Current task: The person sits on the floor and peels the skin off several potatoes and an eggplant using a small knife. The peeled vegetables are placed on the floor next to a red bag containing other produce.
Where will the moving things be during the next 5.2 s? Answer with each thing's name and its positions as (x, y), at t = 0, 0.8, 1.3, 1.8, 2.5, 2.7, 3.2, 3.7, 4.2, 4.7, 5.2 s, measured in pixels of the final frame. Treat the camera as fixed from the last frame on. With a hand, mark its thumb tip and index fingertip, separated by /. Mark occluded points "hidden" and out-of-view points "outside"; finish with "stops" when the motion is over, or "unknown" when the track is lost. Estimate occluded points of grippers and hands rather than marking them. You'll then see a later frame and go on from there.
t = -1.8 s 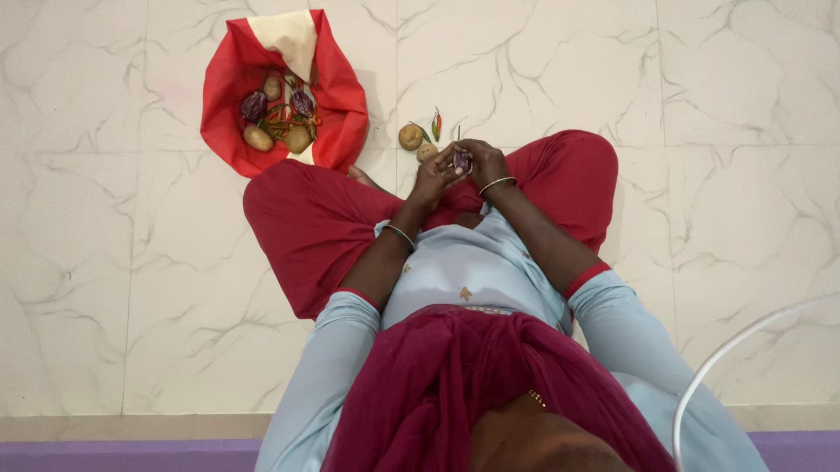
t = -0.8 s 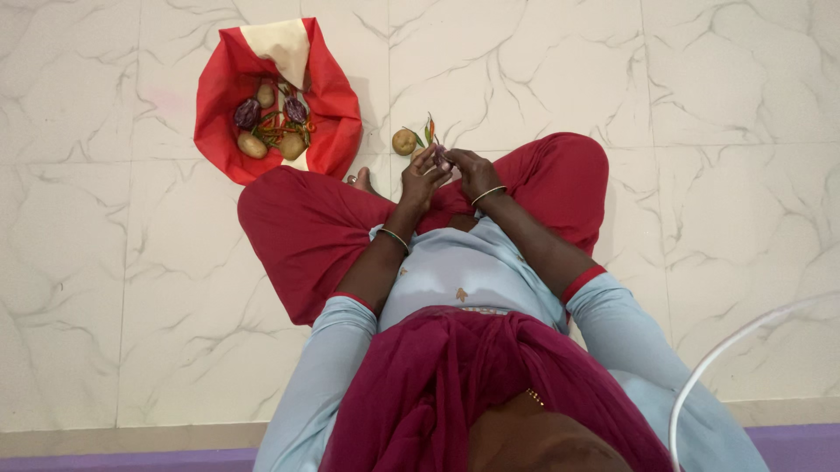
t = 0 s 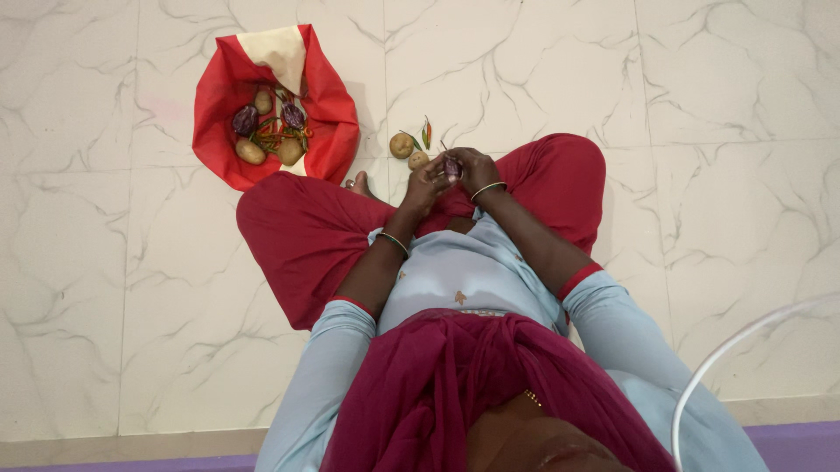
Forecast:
small purple eggplant: (451, 168) (450, 166) (447, 166) (437, 160) (449, 167) (447, 164) (444, 167) (448, 165) (440, 164) stops
left hand: (454, 177)/(450, 153) (452, 175)/(442, 148) (451, 177)/(442, 148) (443, 167)/(433, 148) (452, 176)/(443, 150) (450, 172)/(439, 147) (446, 172)/(437, 147) (452, 175)/(443, 147) (448, 174)/(438, 148) stops

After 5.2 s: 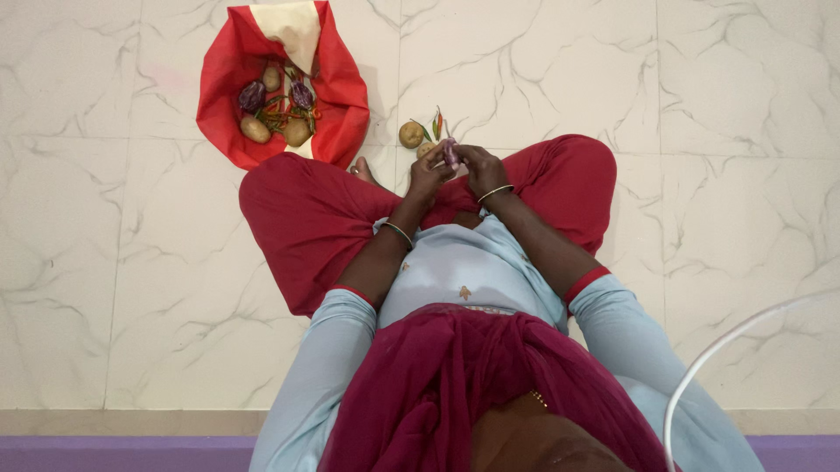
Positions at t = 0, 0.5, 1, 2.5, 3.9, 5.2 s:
right hand: (469, 159)/(455, 146) (475, 169)/(458, 155) (479, 164)/(466, 151) (463, 169)/(451, 154) (461, 167)/(451, 153) (456, 173)/(448, 162)

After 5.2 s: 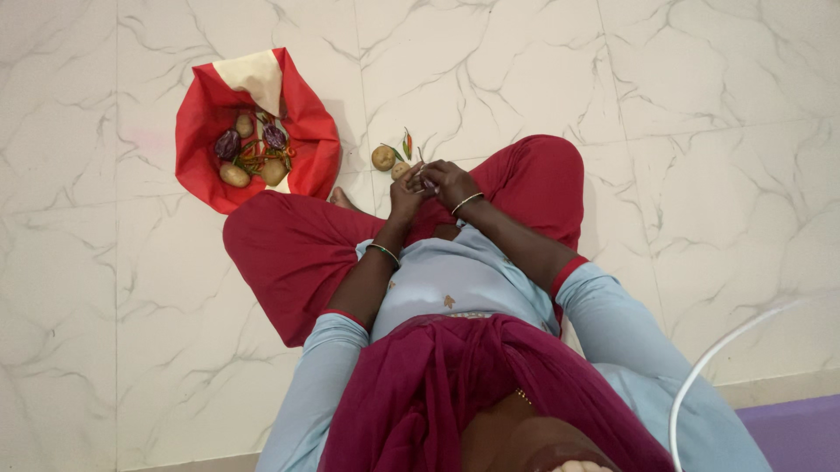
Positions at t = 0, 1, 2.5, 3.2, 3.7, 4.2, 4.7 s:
small purple eggplant: (427, 180) (419, 185) (409, 175) (413, 176) (401, 184) (358, 188) (345, 153)
left hand: (436, 187)/(424, 161) (444, 186)/(432, 163) (431, 172)/(416, 160) (429, 172)/(421, 154) (432, 175)/(424, 157) (409, 171)/(393, 163) (402, 134)/(392, 131)
right hand: (434, 185)/(424, 175) (435, 183)/(426, 174) (445, 167)/(435, 159) (446, 168)/(433, 158) (464, 157)/(448, 152) (460, 154)/(461, 153) (465, 148)/(460, 146)

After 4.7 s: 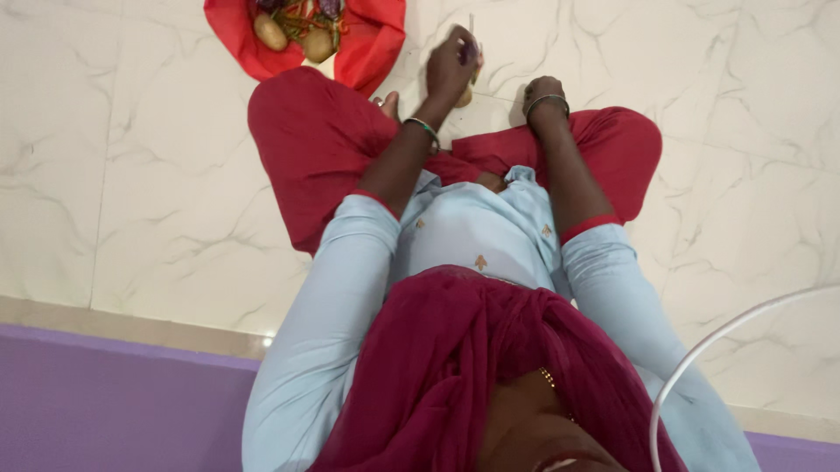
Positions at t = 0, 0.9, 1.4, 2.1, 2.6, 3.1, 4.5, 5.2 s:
small purple eggplant: (470, 51) (540, 79) stops
brown potato: (318, 45) (318, 45) (318, 45) outside outside (504, 63) (528, 87) (529, 96)
small dark peeling tool: hidden (535, 89) (586, 80) (576, 74) (579, 81) (581, 70) hidden (536, 108)
left hand: (479, 54)/(469, 46) (486, 95)/(488, 61) outside outside outside (489, 62)/(476, 48) (509, 100)/(503, 69) (509, 103)/(506, 77)
right hand: (531, 98)/(527, 94) (545, 93)/(540, 75) (595, 82)/(595, 70) (588, 78)/(584, 63) (589, 83)/(587, 67) (589, 75)/(593, 55) (525, 110)/(522, 87) (546, 118)/(536, 89)

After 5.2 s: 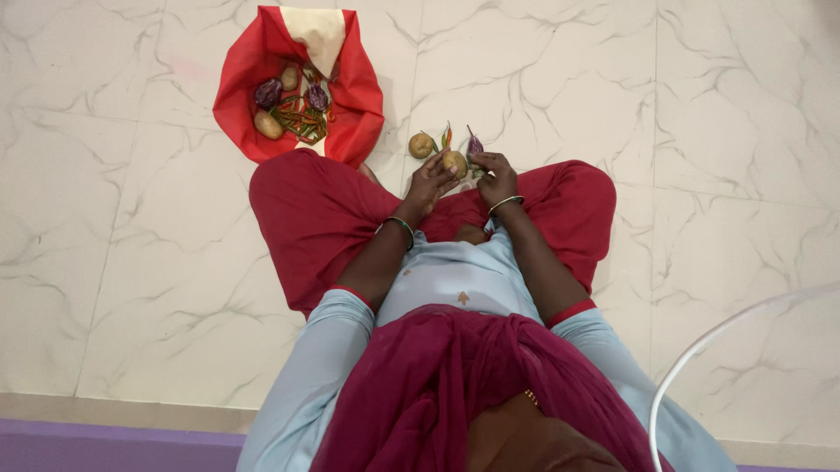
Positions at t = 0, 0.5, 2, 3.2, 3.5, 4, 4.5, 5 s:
small dark peeling tool: (476, 172) (475, 167) (474, 171) hidden hidden hidden (458, 161) hidden
right hand: (488, 178)/(473, 156) (480, 169)/(473, 152) (475, 170)/(470, 158) (463, 172)/(454, 162) (475, 167)/(466, 157) (469, 171)/(460, 162) (470, 169)/(462, 152) (466, 169)/(456, 159)

